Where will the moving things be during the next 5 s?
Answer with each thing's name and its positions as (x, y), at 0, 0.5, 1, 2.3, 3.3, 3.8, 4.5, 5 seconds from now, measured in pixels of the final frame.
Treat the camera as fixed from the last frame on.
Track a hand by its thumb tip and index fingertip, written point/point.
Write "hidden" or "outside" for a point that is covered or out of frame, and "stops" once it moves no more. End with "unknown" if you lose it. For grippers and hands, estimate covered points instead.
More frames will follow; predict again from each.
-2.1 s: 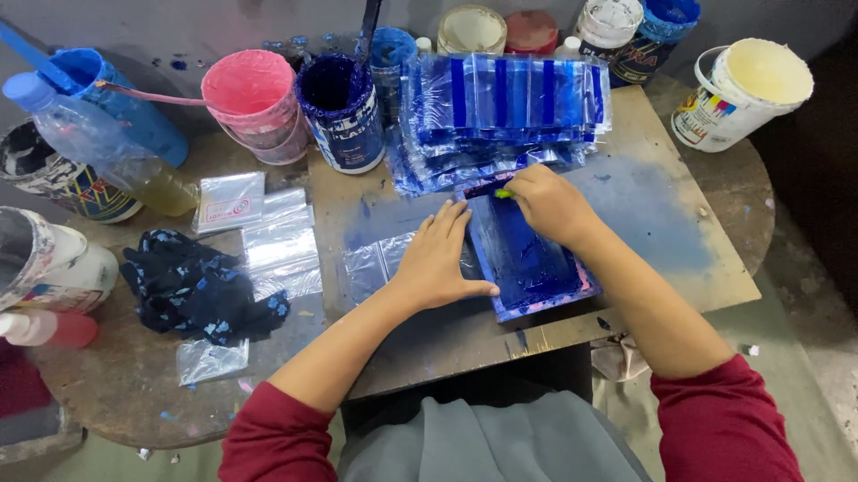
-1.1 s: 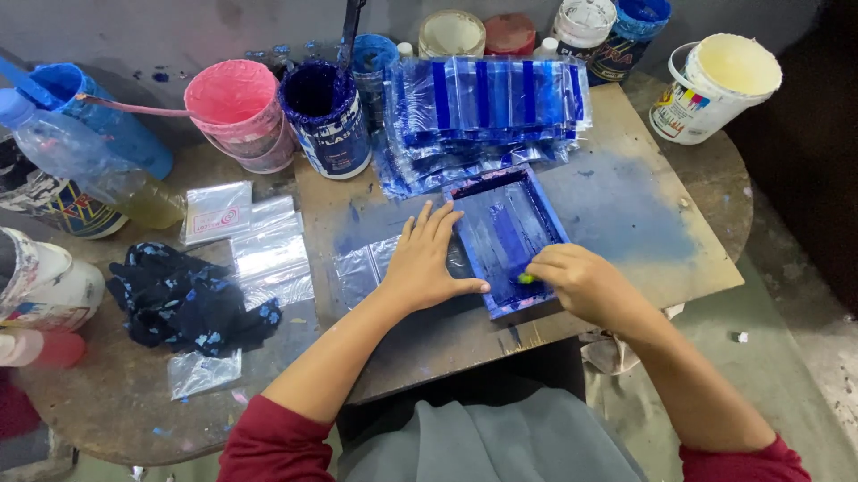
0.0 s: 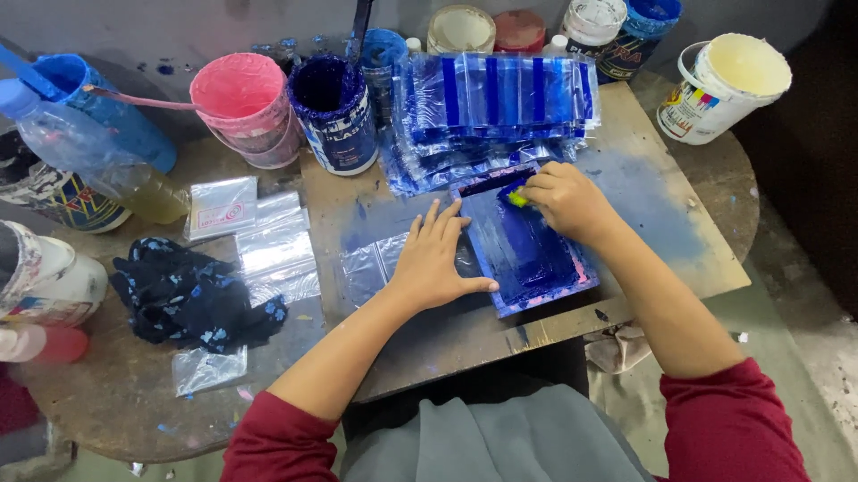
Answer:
small yellow-green squeegee: (516, 198) (530, 210) (528, 215) (539, 283) (549, 272) (518, 238) (534, 281) (479, 188)
right hand: (524, 194)/(528, 197) (538, 206)/(527, 186) (545, 211)/(528, 202) (555, 278)/(541, 276) (566, 279)/(555, 270) (523, 240)/(520, 233) (543, 275)/(537, 276) (494, 185)/(489, 184)

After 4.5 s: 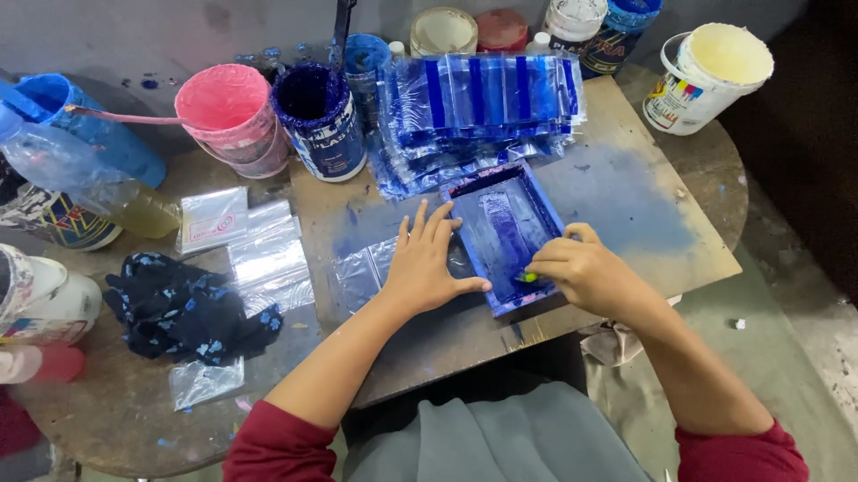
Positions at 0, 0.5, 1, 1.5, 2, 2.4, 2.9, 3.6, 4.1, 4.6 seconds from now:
small yellow-green squeegee: (528, 277) (471, 187) (521, 284) (494, 185) (538, 282) (530, 201) (514, 200) (519, 274) (490, 196) (502, 256)
left hand: (492, 289)/(459, 227) (496, 290)/(460, 226) (493, 286)/(460, 225) (495, 287)/(461, 226) (493, 286)/(459, 225) (501, 297)/(469, 224) (509, 321)/(477, 254) (507, 322)/(476, 244) (496, 285)/(456, 203) (489, 269)/(452, 204)
right hand: (537, 271)/(531, 272) (485, 183)/(481, 182) (542, 280)/(519, 277) (506, 180)/(496, 181) (558, 276)/(538, 273) (534, 198)/(533, 199) (522, 192)/(516, 197) (531, 280)/(518, 272) (495, 195)/(491, 191) (511, 259)/(506, 256)

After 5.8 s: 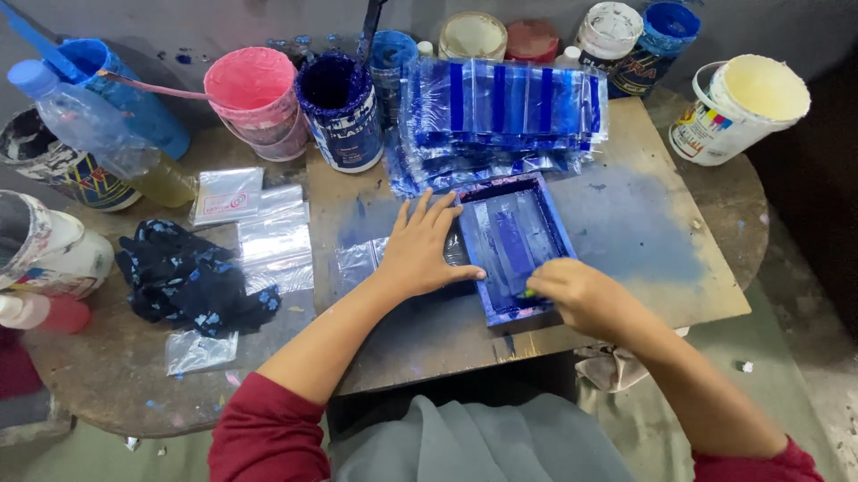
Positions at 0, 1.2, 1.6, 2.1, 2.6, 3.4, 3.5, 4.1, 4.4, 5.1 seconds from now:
small yellow-green squeegee: (530, 292) (507, 299) (507, 263) (500, 225) (536, 290) (537, 277) (543, 295) (519, 191) (531, 216) (516, 291)
right hand: (545, 287)/(527, 287) (519, 303)/(505, 294) (521, 259)/(508, 262) (513, 218)/(501, 221) (550, 285)/(535, 286) (552, 273)/(536, 274) (559, 292)/(546, 288) (526, 185)/(526, 188) (542, 210)/(535, 215) (522, 295)/(516, 289)

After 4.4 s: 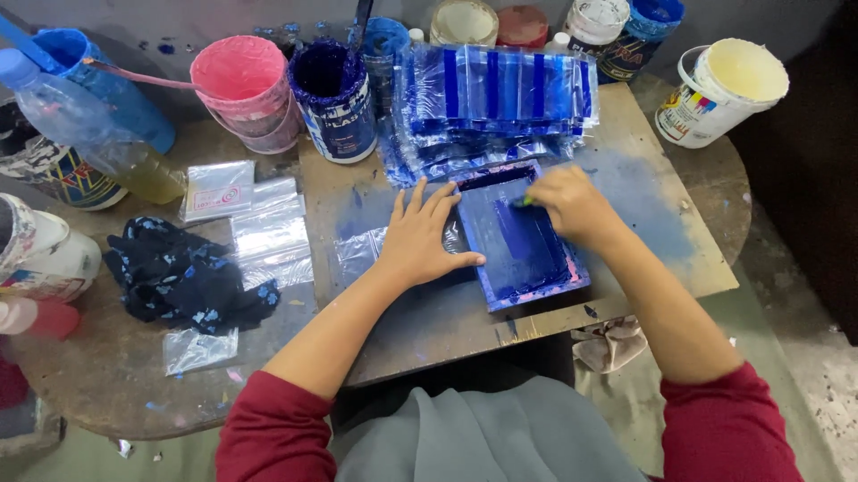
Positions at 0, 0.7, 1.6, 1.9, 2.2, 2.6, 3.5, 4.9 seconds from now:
small yellow-green squeegee: (526, 201) (514, 274) (495, 227) (522, 284) (502, 179) (515, 241) (493, 224) (504, 287)
left hand: (486, 261)/(457, 199) (486, 262)/(455, 201) (496, 311)/(479, 277) (497, 312)/(477, 279) (490, 300)/(476, 273) (492, 301)/(475, 268) (495, 301)/(474, 262) (495, 300)/(471, 253)
right hand: (536, 194)/(529, 200) (520, 278)/(514, 272) (500, 229)/(499, 226) (527, 282)/(525, 279) (510, 182)/(511, 177) (527, 241)/(517, 237) (501, 221)/(496, 226) (518, 285)/(504, 283)

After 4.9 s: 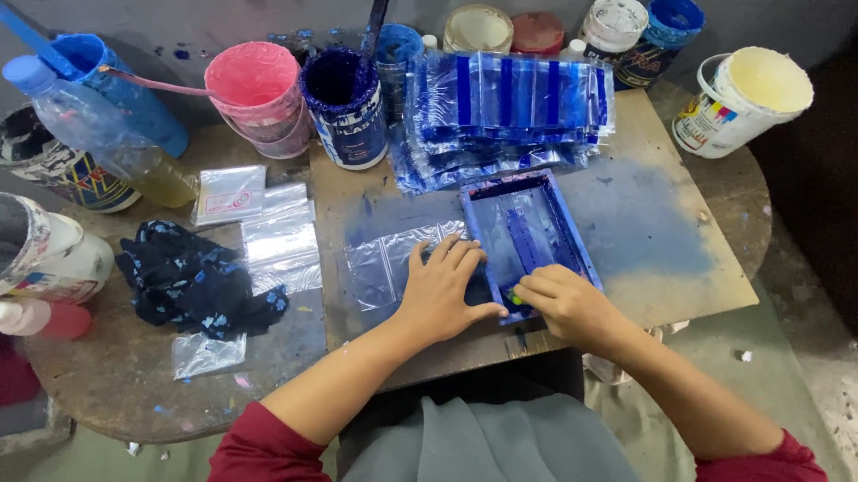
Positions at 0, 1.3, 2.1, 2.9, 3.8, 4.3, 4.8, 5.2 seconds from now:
small yellow-green squeegee: (516, 297) (550, 268) (554, 282) (541, 229) (525, 218) (531, 273) (528, 182) (527, 218)
left hand: (506, 312)/(483, 263) (507, 313)/(481, 265) (506, 311)/(482, 265) (508, 311)/(482, 266) (505, 307)/(479, 264) (485, 284)/(474, 249) (491, 259)/(468, 193) (494, 259)/(467, 194)
right hand: (530, 296)/(516, 294) (558, 264)/(549, 269) (568, 278)/(557, 276) (549, 224)/(543, 226) (526, 219)/(528, 210) (535, 278)/(536, 271) (537, 183)/(535, 181) (541, 212)/(532, 217)

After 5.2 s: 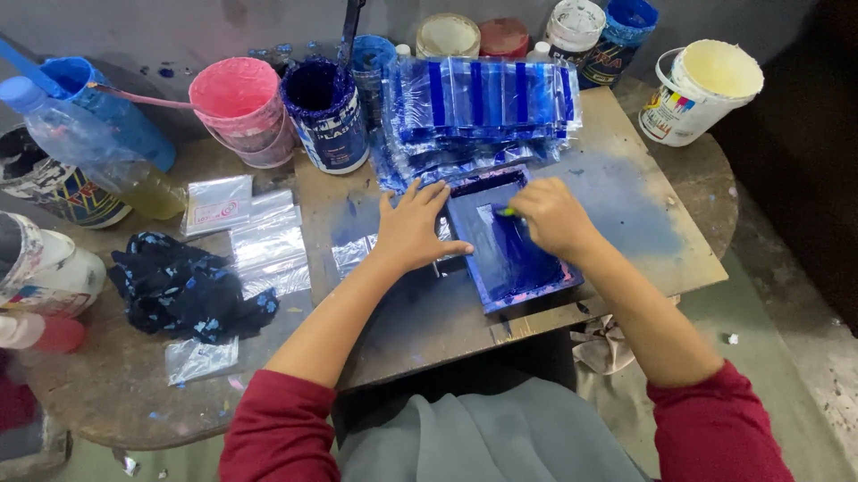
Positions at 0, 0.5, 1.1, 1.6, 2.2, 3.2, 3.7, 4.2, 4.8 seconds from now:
small yellow-green squeegee: (507, 212) (522, 249) (500, 239) (496, 209) (495, 259) (526, 264) (483, 186) (521, 280) (500, 187)
right hand: (520, 204)/(512, 210) (536, 242)/(525, 250) (513, 232)/(500, 236) (507, 208)/(500, 209) (508, 251)/(494, 253) (541, 258)/(526, 260) (490, 185)/(488, 185) (535, 271)/(522, 273) (506, 186)/(503, 187)

